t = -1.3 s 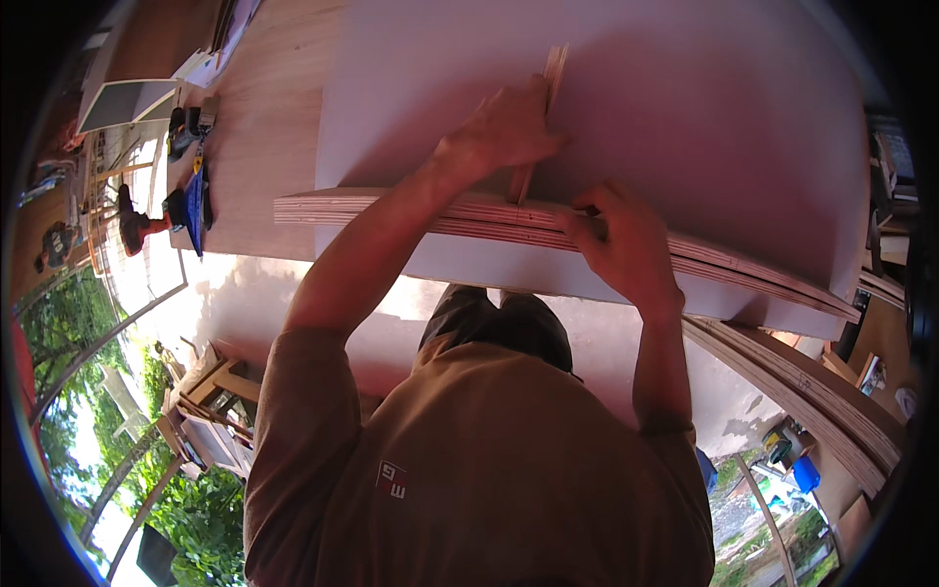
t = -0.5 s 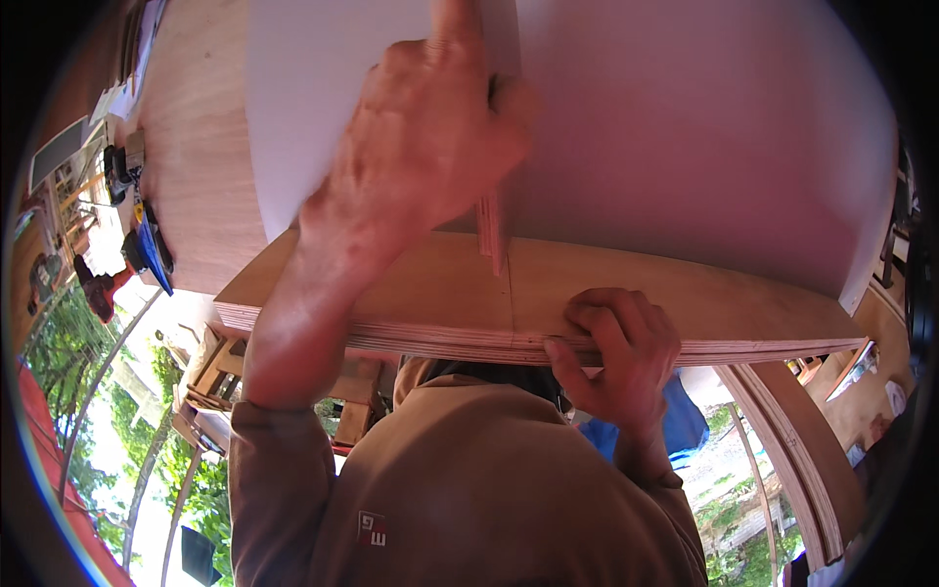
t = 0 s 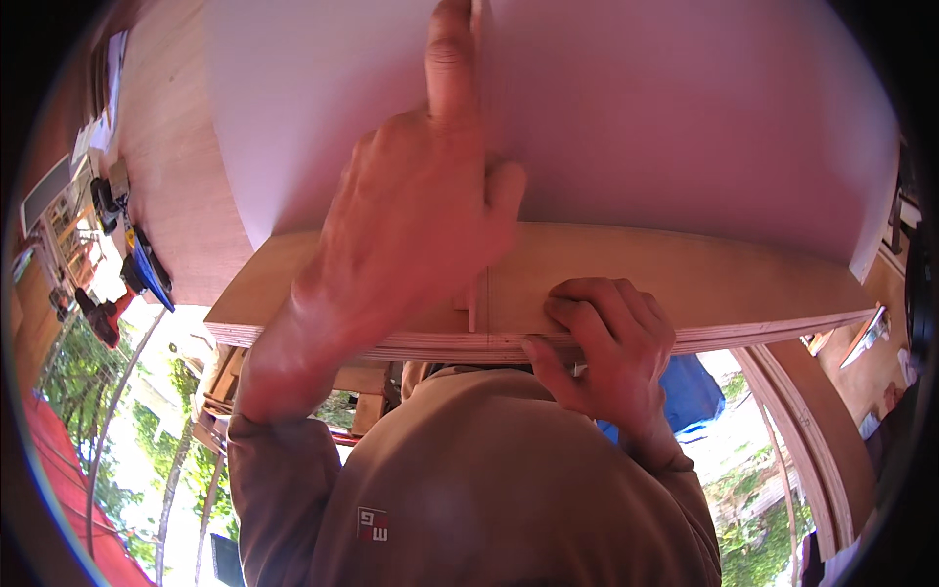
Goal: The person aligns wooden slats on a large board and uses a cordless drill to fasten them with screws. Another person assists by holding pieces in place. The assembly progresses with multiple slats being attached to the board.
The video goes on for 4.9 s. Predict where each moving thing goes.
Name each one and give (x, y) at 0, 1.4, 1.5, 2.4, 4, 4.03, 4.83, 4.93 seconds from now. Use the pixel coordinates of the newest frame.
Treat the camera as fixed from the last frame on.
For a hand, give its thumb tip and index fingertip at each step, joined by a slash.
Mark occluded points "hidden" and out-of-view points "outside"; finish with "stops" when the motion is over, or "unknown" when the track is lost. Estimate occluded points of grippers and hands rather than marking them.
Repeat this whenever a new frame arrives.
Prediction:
small rectangular plywood panel: (478, 161) (466, 199) (469, 201) (471, 230) (487, 100) (483, 94) (476, 130) (474, 126)
left hand: (485, 134)/(434, 13) (476, 144)/(430, 27) (476, 142)/(430, 28) (493, 162)/(439, 8) (504, 149)/(457, 34) (505, 150)/(457, 36) (471, 131)/(402, 30) (475, 140)/(416, 42)
right hand: (540, 337)/(563, 316) (539, 329)/(565, 315) (539, 329)/(565, 315) (534, 327)/(562, 314) (518, 313)/(548, 308) (516, 314)/(548, 308) (504, 357)/(507, 335) (510, 356)/(513, 330)

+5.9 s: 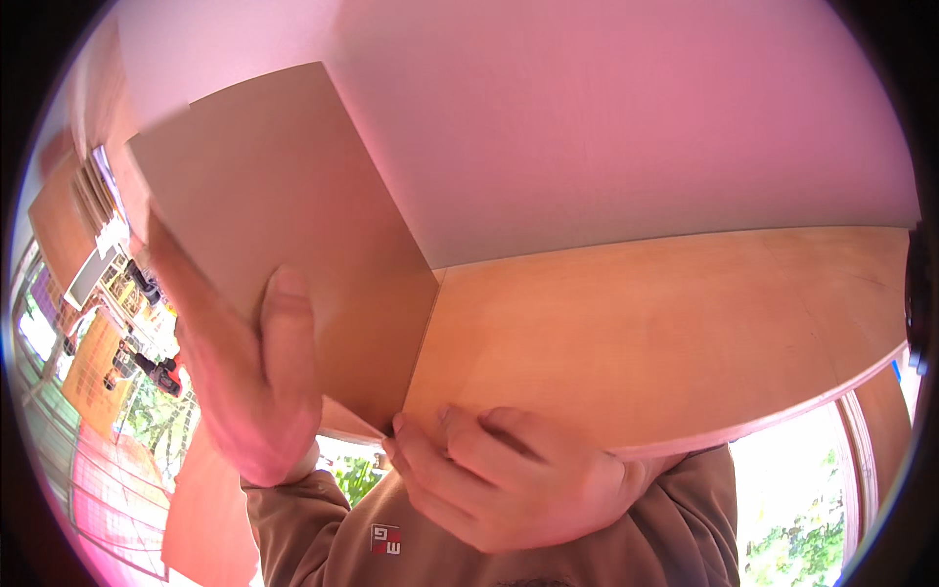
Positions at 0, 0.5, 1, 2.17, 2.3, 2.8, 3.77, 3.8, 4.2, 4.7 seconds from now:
small rectangular plywood panel: (293, 235) (321, 274) (335, 332) (233, 209) (225, 225) stops
left hand: (268, 278)/(196, 179) (349, 291)/(251, 201) (314, 306)/(182, 158) (277, 210)/(182, 155) (279, 222)/(174, 168) (273, 233)/(181, 163) (710, 534)/(731, 544) (726, 528)/(751, 532) (801, 445)/(835, 424) (793, 385)/(820, 342)
right hand: (446, 480)/(433, 439) (454, 461)/(430, 446) (474, 422)/(444, 417) (474, 403)/(464, 369) (468, 429)/(460, 403) (635, 497)/(672, 490) (776, 454)/(787, 439) (776, 453)/(787, 438) (763, 423)/(768, 412) (815, 405)/(821, 389)

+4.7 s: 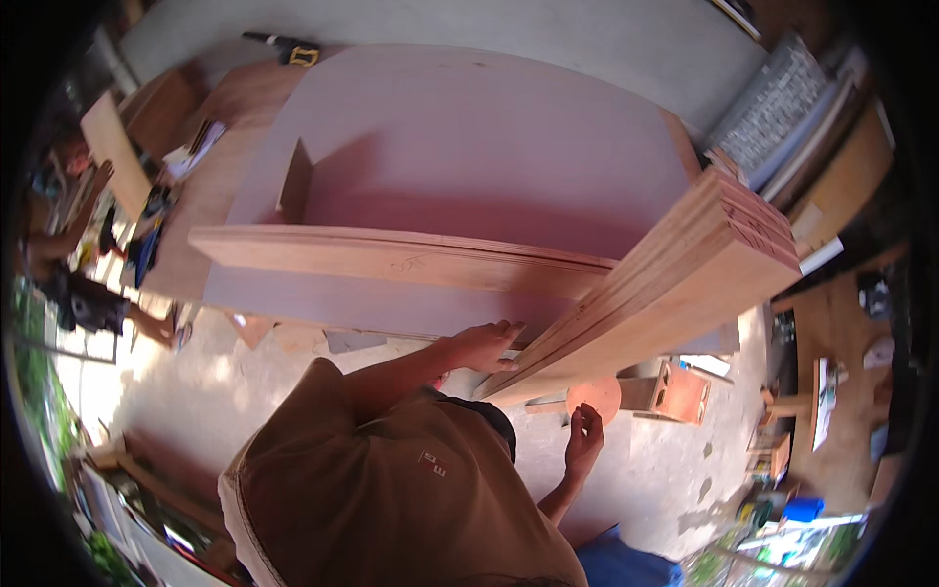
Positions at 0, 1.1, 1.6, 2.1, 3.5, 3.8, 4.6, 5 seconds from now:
stack of wide plywood boards: (660, 293) (660, 293) (625, 347) (505, 411) (118, 263) (118, 230) (94, 263) (109, 234)
left hand: (512, 366)/(515, 322) (346, 399)/(338, 396) (626, 396)/(592, 308) (430, 513)/(419, 421) (99, 332)/(110, 297) (107, 282)/(121, 254) (92, 295)/(104, 275) (102, 267)/(117, 254)
right hand: (576, 413)/(581, 407) (690, 353)/(701, 341) (688, 343)/(670, 314) (534, 453)/(561, 398) (179, 310)/(180, 281) (168, 273)/(179, 241) (104, 296)/(120, 270) (116, 267)/(134, 242)

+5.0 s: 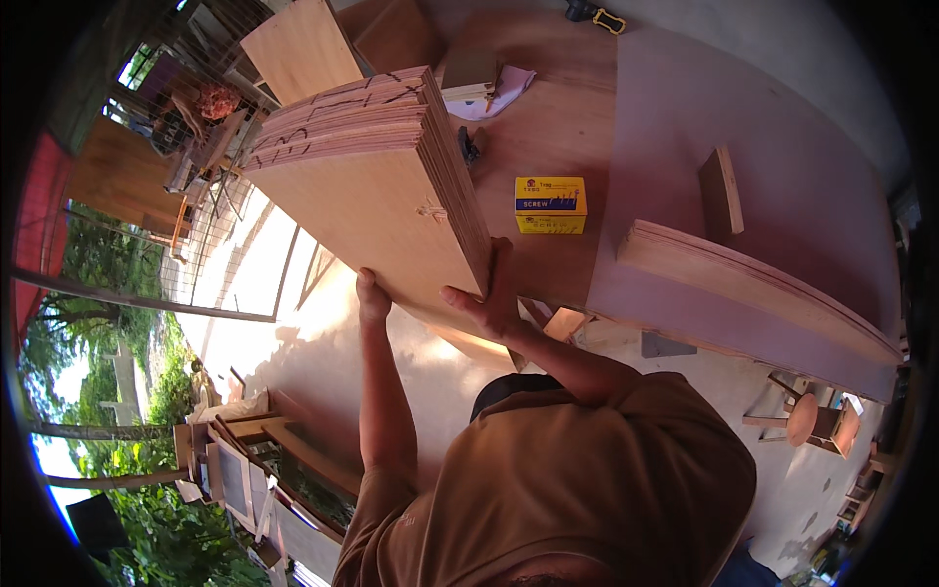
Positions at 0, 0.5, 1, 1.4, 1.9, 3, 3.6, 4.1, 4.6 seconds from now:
stack of wide plywood boards: (389, 220) (470, 182) (514, 181) (439, 256) stops
orange and black cordless drill: (358, 200) (358, 200) (358, 200) (361, 189) (350, 336) (491, 528) (539, 513) (554, 514) (549, 521)
yellow cardboard screw box: (550, 204) (550, 204) (547, 208) (545, 210) (543, 214) (551, 228) stops
left hand: (356, 272)/(372, 241) (407, 233)/(421, 204) (398, 232)/(385, 230) (388, 188)/(383, 179) (355, 330)/(354, 328) (505, 521)/(503, 520) (552, 509)/(552, 511) (565, 510)/(564, 512) (562, 511)/(559, 512)
right hand: (441, 296)/(477, 247) (496, 260)/(520, 229) (541, 275)/(572, 246) (581, 264)/(602, 263) (557, 225)/(568, 191) (549, 217)/(534, 181) (556, 220)/(549, 218) (542, 200)/(539, 195) (654, 276)/(644, 280)

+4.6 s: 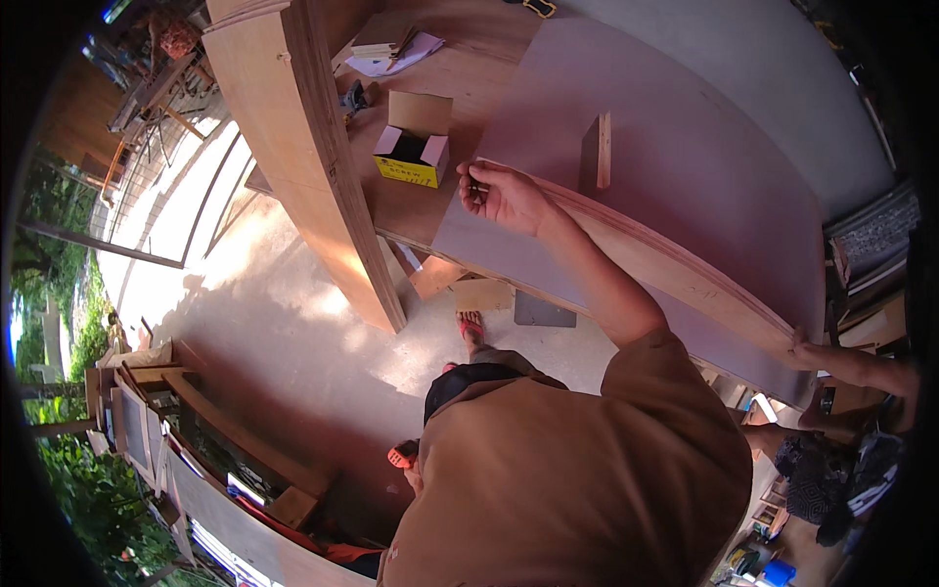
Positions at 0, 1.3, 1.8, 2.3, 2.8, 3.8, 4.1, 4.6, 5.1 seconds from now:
orange and black cordless drill: (403, 456) (602, 370) (598, 396) (572, 424) (545, 444) (401, 192) (395, 186) (409, 189) (409, 189)
handful of black screws: (477, 191) (638, 278) (635, 303) (618, 329) (615, 350) hidden hidden hidden hidden
left hand: (424, 455)/(422, 457) (591, 383)/(567, 345) (596, 405)/(570, 364) (570, 421)/(542, 387) (547, 436)/(514, 406) (428, 209)/(399, 199) (420, 199)/(399, 195) (485, 243)/(458, 231) (574, 197)/(550, 209)
right hand: (476, 171)/(466, 173) (646, 269)/(640, 273) (643, 292)/(635, 295) (635, 308)/(614, 317) (624, 323)/(605, 331) (499, 143)/(499, 142) (488, 151)/(488, 147) (634, 246)/(631, 239) (736, 324)/(732, 326)

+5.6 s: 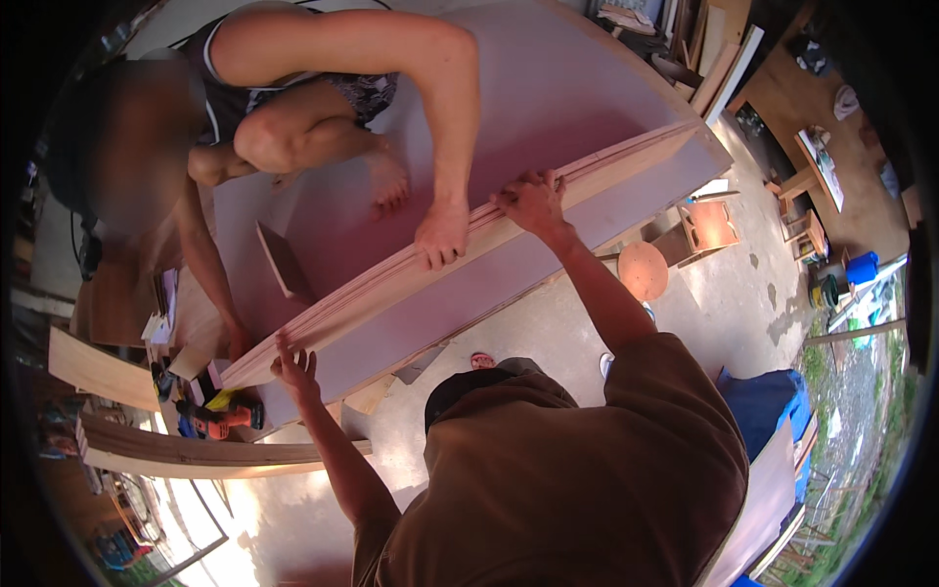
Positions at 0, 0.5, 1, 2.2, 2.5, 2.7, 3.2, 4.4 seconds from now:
long narrow plywood slat: (448, 257) (482, 252) (509, 268) (378, 573) outside outside outside outside
left hand: (279, 336)/(285, 348) (282, 359)/(279, 355) (312, 392)/(307, 387) outside outside outside outside outside
right hand: (496, 199)/(508, 193) (487, 198)/(498, 192) (601, 209)/(633, 222) (608, 412)/(600, 402) (546, 436)/(542, 430) (516, 444)/(514, 445) (468, 459)/(467, 467) (467, 422)/(471, 410)

